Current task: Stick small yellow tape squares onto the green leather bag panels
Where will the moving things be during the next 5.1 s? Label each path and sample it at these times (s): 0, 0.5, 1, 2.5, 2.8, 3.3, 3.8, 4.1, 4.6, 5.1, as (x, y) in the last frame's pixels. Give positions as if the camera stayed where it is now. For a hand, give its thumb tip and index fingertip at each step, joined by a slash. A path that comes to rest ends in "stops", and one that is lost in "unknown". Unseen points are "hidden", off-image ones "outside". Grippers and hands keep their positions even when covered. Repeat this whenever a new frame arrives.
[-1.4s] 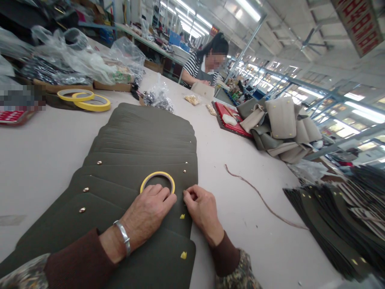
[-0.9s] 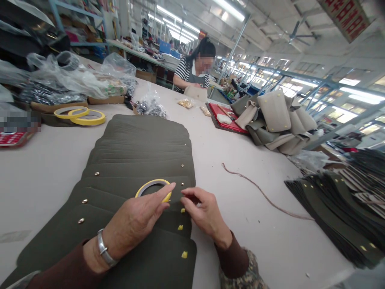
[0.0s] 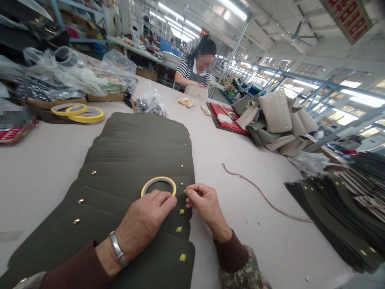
yellow tape roll: (158, 191) (159, 195) (158, 195) (161, 192) (160, 184) (159, 182) (157, 184) (155, 184) (161, 187) (162, 187)
small yellow tape square: (186, 191) (180, 195) (180, 194) hidden (177, 219) stops
left hand: (169, 205)/(173, 208) (168, 218)/(169, 220) (166, 215)/(168, 218) (175, 197)/(175, 202) (171, 197)/(175, 199) (168, 198)/(170, 201) (170, 195)/(172, 199) (167, 195)/(171, 197) (171, 199)/(176, 186) (172, 198)/(175, 201)
right hand: (185, 190)/(185, 193) (185, 194)/(182, 198) (186, 199)/(184, 202) (183, 201)/(179, 204) (189, 186)/(189, 190) (185, 188)/(182, 191) (186, 188)/(183, 192) (184, 193)/(183, 198) (180, 197)/(173, 196) (183, 191)/(181, 195)

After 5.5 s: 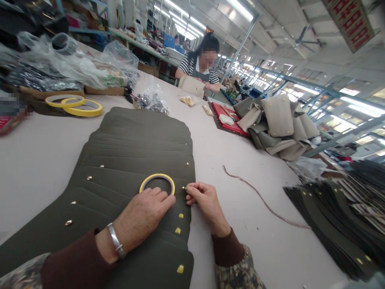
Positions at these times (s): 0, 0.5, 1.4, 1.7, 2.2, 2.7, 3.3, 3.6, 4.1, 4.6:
yellow tape roll: (157, 188) (157, 188) (156, 186) (161, 186) (168, 183) (167, 176) (163, 177) (163, 177) (164, 177) (168, 180)
small yellow tape square: (186, 188) (181, 190) (184, 196) stops
left hand: (166, 204)/(168, 208) (168, 205)/(168, 208) (167, 200)/(172, 202) (173, 199)/(178, 188) (180, 195)/(182, 191) (178, 191)/(181, 193) (171, 193)/(174, 197) (172, 192)/(173, 194) (173, 190)/(180, 188) (178, 192)/(183, 184)
right hand: (186, 186)/(186, 189) (185, 191)/(181, 193) (184, 199)/(183, 204) (186, 193)/(183, 190) (191, 195)/(185, 198) (193, 183)/(192, 186) (190, 185)/(189, 184) (192, 188)/(189, 191) (188, 196)/(186, 199) (185, 192)/(180, 194)

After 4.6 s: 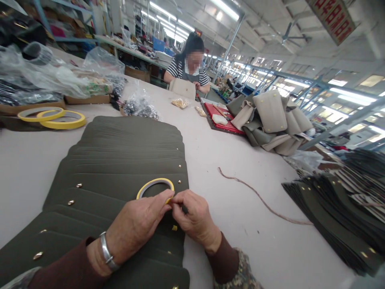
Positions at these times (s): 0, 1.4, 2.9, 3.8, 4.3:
yellow tape roll: (155, 193) (153, 193) (155, 194) (150, 182) (151, 184)
left hand: (167, 206)/(172, 195) (162, 211)/(165, 214) (168, 206)/(173, 192) (159, 199)/(163, 201) (160, 202)/(163, 204)
right hand: (176, 204)/(170, 207) (181, 196)/(178, 194) (176, 204)/(168, 206) (185, 190)/(184, 195) (184, 196)/(182, 200)

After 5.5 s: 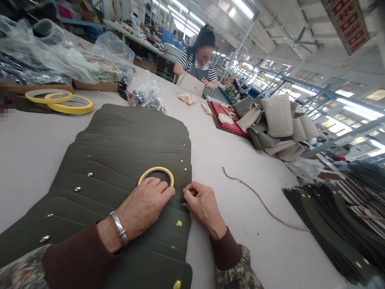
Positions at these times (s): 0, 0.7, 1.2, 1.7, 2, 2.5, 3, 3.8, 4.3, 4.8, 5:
yellow tape roll: (156, 181) (163, 185) (163, 187) (155, 183) (155, 183) (154, 183) (158, 182) (159, 182) (152, 174) stops
small yellow tape square: hidden hidden (183, 188) (185, 192) (182, 192) (182, 192) hidden hidden (181, 208) stops
left hand: (165, 197)/(168, 201) (174, 199)/(180, 187) (173, 198)/(174, 202) (164, 200)/(166, 203) (165, 200)/(167, 202) (165, 198)/(167, 201) (171, 196)/(179, 184) (171, 193)/(172, 198) (161, 190)/(165, 192) stops
right hand: (187, 192)/(184, 196) (183, 197)/(175, 198) (185, 189)/(184, 192) (186, 192)/(184, 195) (185, 192)/(181, 194) (186, 192)/(183, 196) (183, 196)/(181, 193) (181, 194)/(178, 198) (186, 186)/(185, 190) (183, 189)/(180, 191) (185, 190)/(185, 191)

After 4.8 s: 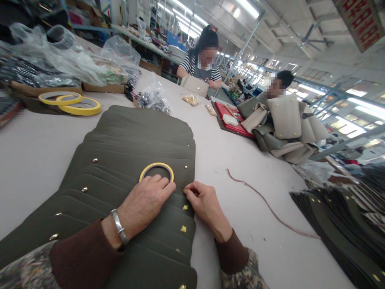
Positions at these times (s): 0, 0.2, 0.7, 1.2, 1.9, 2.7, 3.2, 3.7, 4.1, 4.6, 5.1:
yellow tape roll: (156, 177) (157, 177) (155, 178) (164, 181) (165, 182) (155, 182) (155, 181) (159, 178) (163, 183) (164, 182) (154, 174)
left hand: (167, 193)/(169, 196) (167, 192)/(169, 195) (167, 192)/(169, 196) (174, 195)/(183, 180) (174, 194)/(175, 200) (167, 198)/(168, 201) (168, 197)/(168, 200) (172, 192)/(177, 188) (174, 195)/(181, 185) (173, 195)/(175, 201) (166, 190)/(166, 191)
right hand: (187, 191)/(184, 192) (189, 192)/(189, 192) (185, 193)/(184, 198) (186, 195)/(181, 190) (187, 187)/(186, 189) (185, 193)/(181, 195) (186, 194)/(183, 196) (183, 196)/(181, 197) (183, 196)/(176, 198) (184, 188)/(183, 190) (183, 189)/(182, 192)

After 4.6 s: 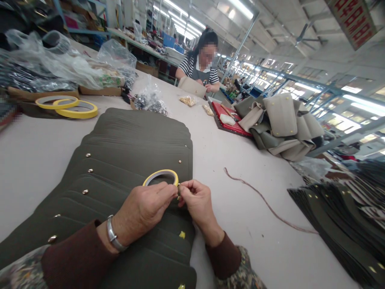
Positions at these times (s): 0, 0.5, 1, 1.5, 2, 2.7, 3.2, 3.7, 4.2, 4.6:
yellow tape roll: (161, 182) (151, 174) (151, 174) (149, 176) (155, 178) (157, 180) (148, 170) (150, 175) (149, 176) (145, 177)
small yellow tape square: hidden hidden hidden hidden hidden hidden (184, 182) (178, 192) (178, 193) hidden
left hand: (170, 194)/(172, 200) (163, 189)/(163, 191) (165, 189)/(163, 192) (163, 188)/(164, 191) (168, 190)/(178, 176) (167, 190)/(169, 196) (157, 187)/(161, 189) (160, 192)/(162, 195) (159, 191)/(162, 194) (157, 189)/(162, 193)
right hand: (181, 188)/(181, 190) (181, 188)/(180, 191) (179, 192)/(176, 189) (178, 191)/(176, 194) (180, 192)/(176, 186) (176, 192)/(175, 194) (184, 180)/(185, 183) (181, 193)/(178, 196) (182, 194)/(180, 196) (178, 192)/(177, 197)

